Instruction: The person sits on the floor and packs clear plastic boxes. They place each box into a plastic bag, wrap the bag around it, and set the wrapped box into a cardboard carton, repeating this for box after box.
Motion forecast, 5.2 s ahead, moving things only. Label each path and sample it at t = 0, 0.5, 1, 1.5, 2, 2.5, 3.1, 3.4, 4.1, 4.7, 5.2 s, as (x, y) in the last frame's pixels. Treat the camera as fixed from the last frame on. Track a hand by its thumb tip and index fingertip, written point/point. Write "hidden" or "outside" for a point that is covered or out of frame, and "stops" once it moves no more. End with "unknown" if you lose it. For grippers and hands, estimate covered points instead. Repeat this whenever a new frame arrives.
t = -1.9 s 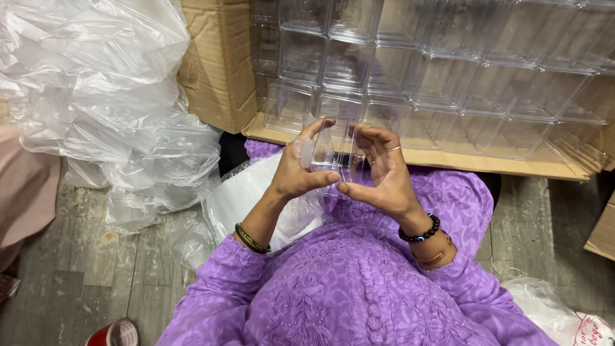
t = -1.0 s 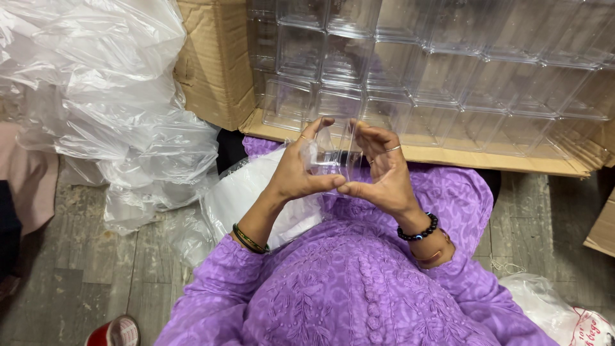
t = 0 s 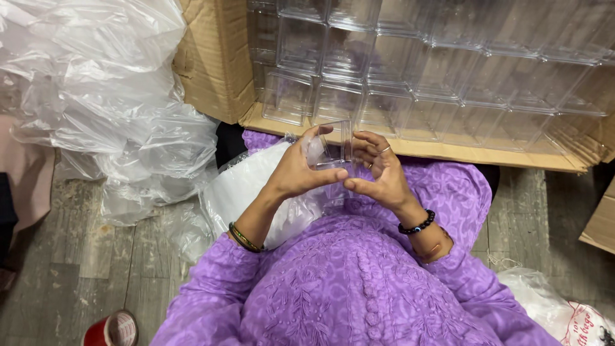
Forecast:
clear plastic box: (333, 152) (330, 146) (325, 151) (384, 114) (386, 108) stops
clear plastic box: hidden hidden hidden hidden hidden (319, 21) (329, 86) (353, 97) (411, 124) (357, 138) (344, 134)
thin clear plastic bag: (303, 197) (304, 198) (303, 193) (301, 181) (315, 183) (285, 125) (293, 115) (263, 120) (252, 123) (288, 214) (296, 212)
left hand: (339, 179)/(329, 131) (339, 162)/(326, 126) (329, 146)/(333, 128) (319, 131)/(322, 133) (331, 129)/(347, 129) (259, 98)/(246, 76) (273, 102)/(263, 88) (314, 86)/(311, 80) (325, 85)/(314, 84) (336, 154)/(359, 130) (334, 159)/(336, 111)
right hand: (347, 186)/(356, 134) (342, 173)/(349, 128) (342, 183)/(344, 141) (371, 150)/(384, 117) (349, 156)/(360, 112) (310, 28)/(303, 16) (341, 99)/(343, 67) (419, 150)/(411, 136) (397, 148)/(443, 96) (366, 144)/(389, 105) (350, 173)/(377, 118)

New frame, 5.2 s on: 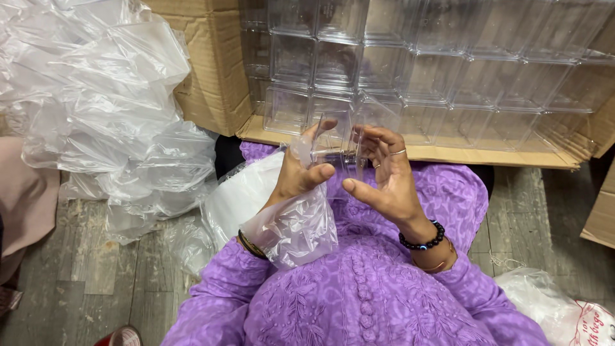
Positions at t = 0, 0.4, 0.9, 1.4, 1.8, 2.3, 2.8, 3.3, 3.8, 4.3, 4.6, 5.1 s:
clear plastic box: (338, 146) (340, 151) (336, 163) (336, 154) (336, 154) (326, 152) (328, 161) (331, 160) (327, 161) (325, 161) (325, 165) (322, 172)
thin clear plastic bag: (296, 226) (291, 228) (278, 225) (294, 223) (293, 225) (290, 220) (285, 221) (280, 210) (289, 212) (290, 217) (290, 217) (290, 222)
left hand: (330, 171)/(330, 124) (337, 184)/(336, 128) (317, 149)/(346, 156) (335, 188)/(318, 126) (337, 183)/(323, 130) (329, 159)/(324, 128) (333, 165)/(328, 134) (308, 163)/(318, 134) (337, 191)/(322, 133) (330, 185)/(320, 134) (334, 196)/(320, 137) (332, 204)/(320, 143)
right hand: (347, 184)/(369, 129) (352, 189)/(373, 130) (352, 204)/(360, 133) (346, 199)/(348, 136) (343, 190)/(349, 139) (345, 187)/(347, 142) (341, 189)/(347, 140) (348, 192)/(356, 128) (332, 178)/(346, 149) (337, 195)/(350, 142) (338, 200)/(351, 143) (336, 209)/(347, 150)

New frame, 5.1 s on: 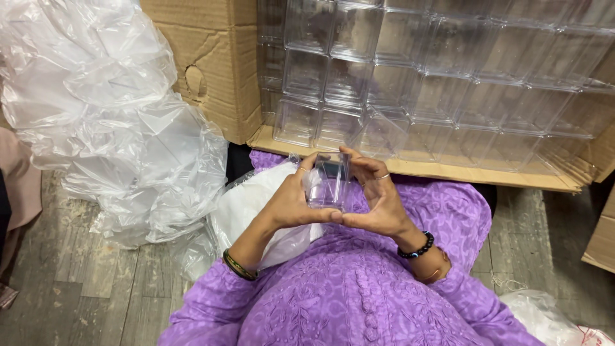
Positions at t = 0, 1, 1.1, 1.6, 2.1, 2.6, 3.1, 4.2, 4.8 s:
clear plastic box: (328, 183) (322, 177) (321, 185) (329, 182) (324, 177) (301, 196) (334, 133) stops
thin clear plastic bag: (293, 231) (292, 233) (291, 237) (278, 242) (285, 246) (275, 255) (263, 227) (276, 187) (268, 147)
left hand: (336, 215)/(326, 154) (323, 180)/(322, 155) (323, 186)/(328, 167) (325, 175)/(333, 164) (337, 209)/(325, 157) (311, 215)/(296, 172) (290, 174)/(287, 167) (286, 126)/(283, 129) (310, 91)/(298, 90)
right hand: (339, 220)/(353, 162) (335, 216)/(342, 165) (331, 221)/(338, 174) (343, 214)/(343, 170) (341, 216)/(343, 167) (315, 223)/(315, 176) (324, 156)/(317, 123) (351, 137)/(360, 116) (387, 38)/(402, 19)

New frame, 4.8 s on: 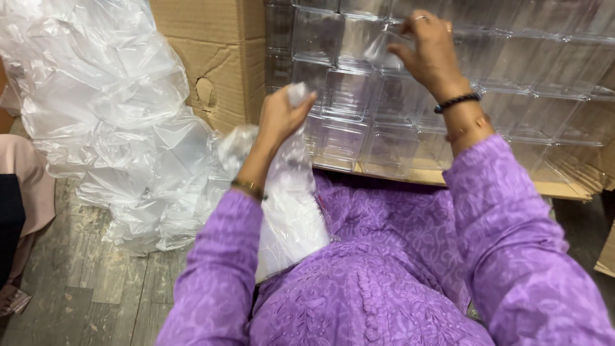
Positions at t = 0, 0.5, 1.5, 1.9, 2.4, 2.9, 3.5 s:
clear plastic box: (389, 50) (381, 82) (359, 165) (353, 173) (345, 180) (343, 172) (459, 139)
thin clear plastic bag: (274, 154) (258, 132) (327, 225) (317, 227) (298, 226) (300, 236) (290, 222)
left hand: (315, 99)/(304, 98) (309, 77)/(304, 75) (346, 184)/(348, 134) (354, 201)/(350, 137) (345, 188)/(352, 155) (349, 204)/(338, 149) (326, 173)/(319, 157)
right hand: (392, 47)/(407, 28) (458, 235)/(476, 218) (369, 198)/(398, 152) (362, 211)/(385, 160) (357, 214)/(367, 161) (359, 209)/(370, 161) (431, 149)/(479, 128)

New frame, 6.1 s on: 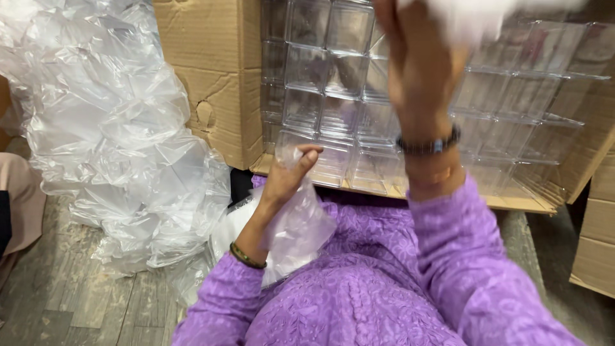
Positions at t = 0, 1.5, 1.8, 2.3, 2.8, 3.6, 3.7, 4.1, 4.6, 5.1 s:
clear plastic box: hidden (455, 184) (378, 173) (339, 192) (340, 198) (329, 214) (321, 229) (367, 188) (376, 193) (342, 164)
thin clear plastic bag: (298, 216) (281, 96) (311, 214) (306, 234) (299, 245) (308, 250) (311, 260) (275, 222) (283, 224) (285, 235)
crumpled white plastic bag: (471, 17) (305, 113) (294, 170) (283, 194) (286, 197) (300, 212) (302, 223) (287, 182) (283, 187) (256, 203)
left hand: (314, 156)/(318, 150) (362, 106)/(356, 105) (351, 169)/(335, 140) (337, 210)/(332, 155) (347, 224)/(337, 168) (335, 228)/(315, 179) (333, 242)/(313, 196) (295, 167)/(291, 166) (319, 175)/(319, 172) (250, 170)/(265, 163)
right hand: (425, 23)/outside (433, 179)/(485, 149) (357, 188)/(394, 148) (342, 222)/(366, 172) (345, 230)/(369, 185) (334, 243)/(344, 197) (329, 255)/(338, 210) (358, 219)/(378, 183) (365, 222)/(391, 187) (312, 189)/(316, 156)

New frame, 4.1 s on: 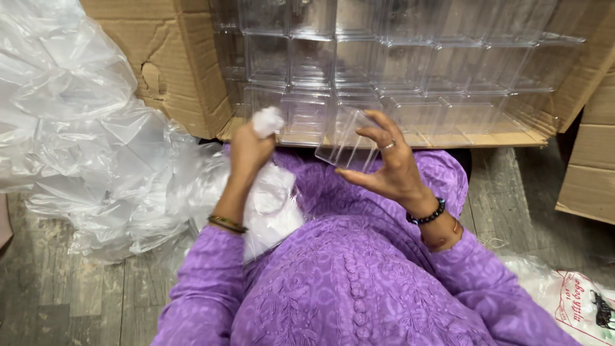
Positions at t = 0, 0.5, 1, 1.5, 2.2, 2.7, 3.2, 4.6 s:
clear plastic box: (350, 139) (360, 144) (320, 116) hidden hidden hidden hidden hidden
thin clear plastic bag: (259, 187) (268, 188) (269, 200) (322, 136) (333, 131) (321, 157) (315, 172) (316, 197)
crumpled white plastic bag: (266, 144) (263, 149) (233, 171) (268, 180) (276, 170) (268, 147) (252, 152) (260, 162)
left hand: (271, 127)/(267, 126) (299, 132)/(299, 129) (220, 136)/(235, 126) (244, 122)/(258, 117) (259, 113)/(267, 123) (295, 108)/(298, 108) (283, 124)/(295, 122) (323, 152)/(319, 151)
right hand: (343, 174)/(361, 132) (351, 175)/(375, 135) (293, 148)/(291, 111) (343, 131)/(342, 132) (366, 134)/(358, 145) (340, 161)/(333, 171) (348, 108)/(340, 109) (352, 146)/(347, 136)

